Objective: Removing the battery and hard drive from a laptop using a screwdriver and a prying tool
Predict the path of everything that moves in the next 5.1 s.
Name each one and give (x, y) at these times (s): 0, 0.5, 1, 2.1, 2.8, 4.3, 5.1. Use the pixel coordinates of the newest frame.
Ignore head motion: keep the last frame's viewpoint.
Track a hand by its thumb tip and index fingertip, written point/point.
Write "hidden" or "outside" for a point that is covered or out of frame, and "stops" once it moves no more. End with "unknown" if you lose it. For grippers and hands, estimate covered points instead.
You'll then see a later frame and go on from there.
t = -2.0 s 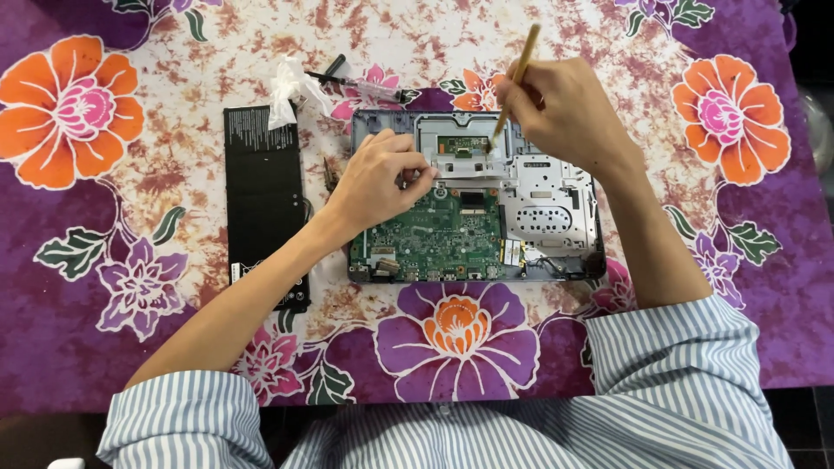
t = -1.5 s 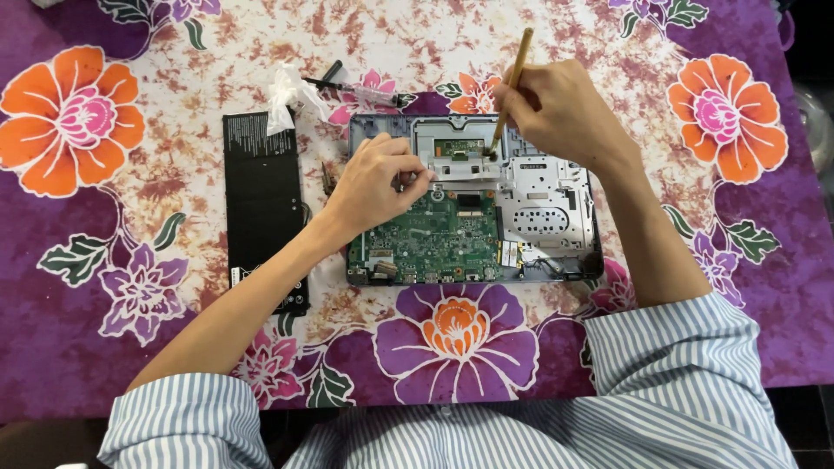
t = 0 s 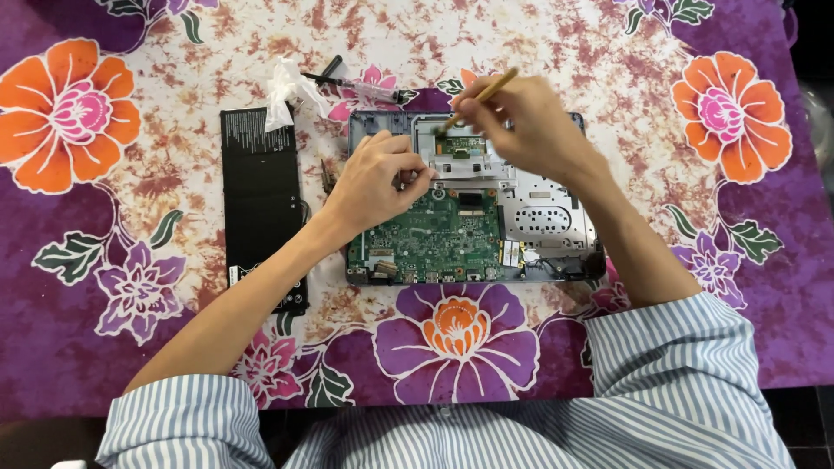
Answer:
small wooden-handled brush: (477, 102) (482, 97) (506, 81) (509, 98) (467, 110) (468, 99) (494, 108)
left hand: (433, 171)/(419, 180) (433, 173)/(417, 182) (432, 172)/(418, 182) (431, 172)/(417, 184) (431, 172)/(421, 179) (431, 171)/(420, 180) (421, 172)/(428, 161)
right hand: (469, 112)/(457, 111) (466, 101)/(460, 106) (494, 86)/(492, 103) (497, 101)/(508, 128) (447, 118)/(444, 129) (456, 104)/(452, 123) (479, 115)/(475, 128)

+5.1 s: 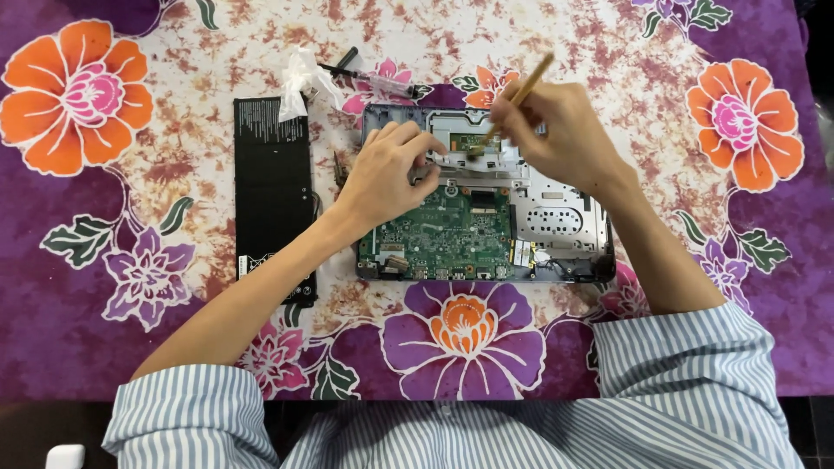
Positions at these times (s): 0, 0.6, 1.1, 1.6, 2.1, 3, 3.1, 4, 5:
small wooden-handled brush: (512, 106) (527, 112) (525, 120) (517, 165) (523, 143) (505, 152) (502, 150) (484, 153) (481, 156)
left hand: (435, 168)/(442, 157) (438, 160)/(438, 159) (436, 159)/(436, 158) (431, 155)/(429, 158) (433, 153)/(430, 158) (445, 147)/(441, 146) stops
right hand: (497, 112)/(492, 125) (508, 119)/(504, 131) (515, 118)/(516, 136) (500, 165)/(497, 174) (505, 154)/(512, 161) (484, 155)/(482, 167) (481, 155)/(481, 170) (464, 158)/(458, 167) (461, 161)/(463, 171)

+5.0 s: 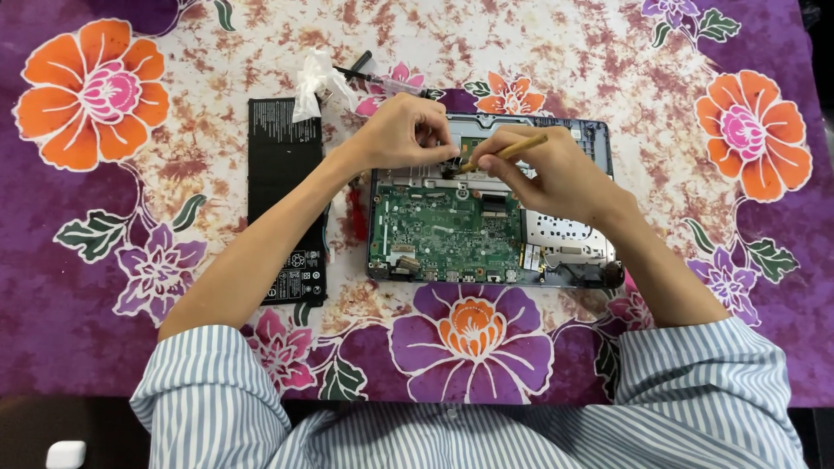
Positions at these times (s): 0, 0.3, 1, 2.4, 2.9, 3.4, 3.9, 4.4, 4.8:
small wooden-handled brush: (496, 156) (503, 152) (502, 149) (513, 149) (523, 142) (536, 139) (545, 137) (541, 143) (543, 136)
flat silver-gray strip: hidden hidden (469, 157) (477, 158) (481, 159) stops
right hand: (476, 160)/(478, 171) (482, 156)/(483, 169) (483, 150)/(486, 166) (488, 147)/(498, 164) (505, 153)/(516, 172) (517, 147)/(522, 161) (529, 145)/(541, 160) (519, 148)/(526, 163) (522, 141)/(529, 156)

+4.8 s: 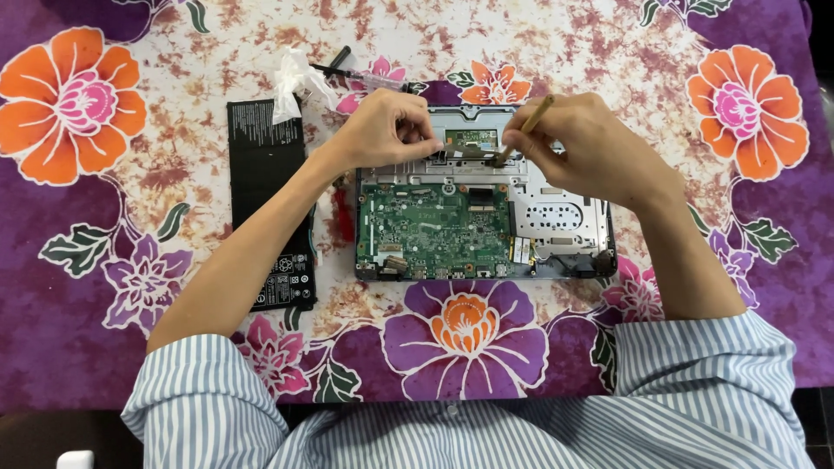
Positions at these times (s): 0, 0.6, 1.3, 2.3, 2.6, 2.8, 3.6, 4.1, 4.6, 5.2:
small wooden-handled brush: (524, 129) (542, 119) (553, 108) (588, 77) (591, 77) (593, 75) (587, 83) (577, 88) (584, 85) (578, 90)
flat silver-gray strip: (472, 152) (472, 151) (473, 151) (483, 162) (495, 163) stops
left hand: (436, 147)/(430, 147) (442, 146)/(428, 150) (440, 147)/(430, 150) (486, 170)/(493, 149) (510, 215)/(505, 170) (505, 214)/(501, 178) (501, 211)/(504, 180) stops
right hand: (502, 136)/(510, 151) (530, 130)/(531, 143) (532, 117)/(538, 135) (578, 76)/(566, 96) (579, 73)/(565, 99) (581, 68)/(566, 93) (570, 78)/(561, 92) (563, 84)/(556, 95) (572, 84)/(567, 102) (565, 85)/(557, 97)

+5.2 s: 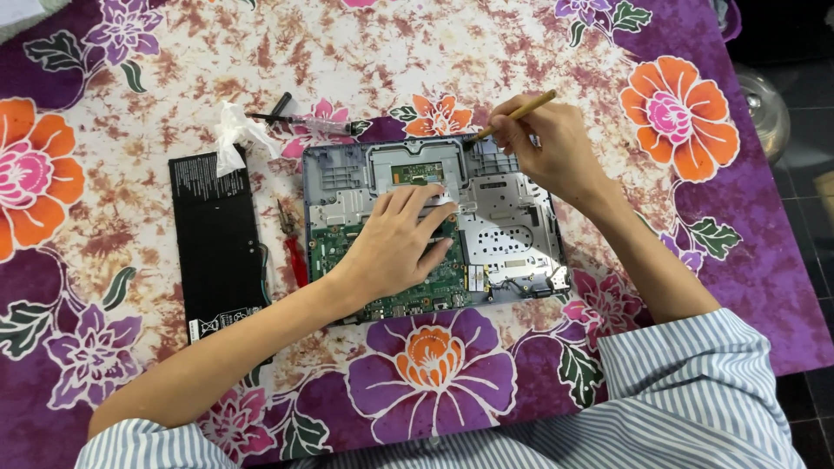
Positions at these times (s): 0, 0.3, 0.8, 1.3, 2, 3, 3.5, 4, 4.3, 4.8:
small wooden-handled brush: (509, 119) (508, 119) (512, 117) (510, 117) (512, 119) (518, 114) (520, 112) (528, 110) (532, 108) (539, 105)
right hand: (496, 116)/(491, 126) (493, 119)/(489, 126) (498, 118)/(494, 126) (496, 116)/(490, 122) (496, 123)/(491, 126) (511, 119)/(502, 119) (509, 119)/(503, 121) (516, 119)/(516, 127) (520, 114)/(520, 120) (525, 110)/(525, 115)

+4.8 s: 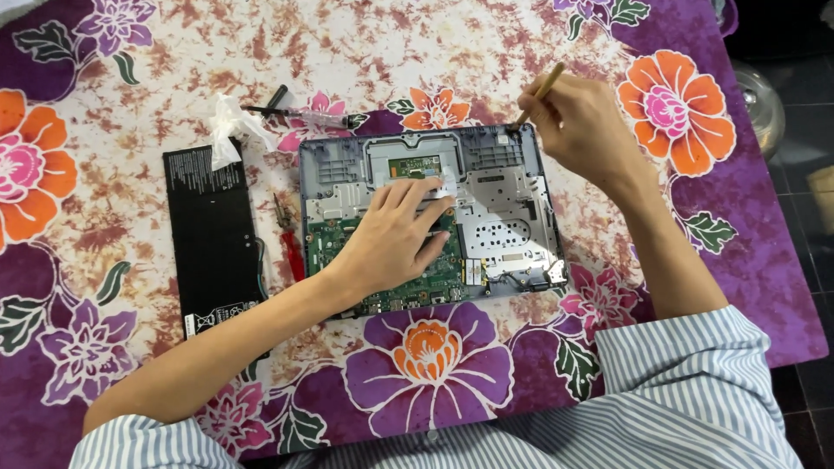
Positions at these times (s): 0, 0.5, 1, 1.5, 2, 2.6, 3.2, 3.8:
small wooden-handled brush: (537, 98) (534, 99) (533, 98) (512, 109) (510, 112) (514, 109) (508, 113) (506, 116)
left hand: (447, 234)/(448, 202) (447, 234)/(448, 210) (446, 234)/(448, 210) (463, 288)/(464, 221) stops
right hand: (523, 103)/(522, 108) (518, 108)/(513, 111) (513, 105)/(508, 112) (496, 114)/(490, 122) (493, 119)/(489, 123) (497, 117)/(494, 122) (494, 124)/(490, 127) (494, 128)/(489, 129)

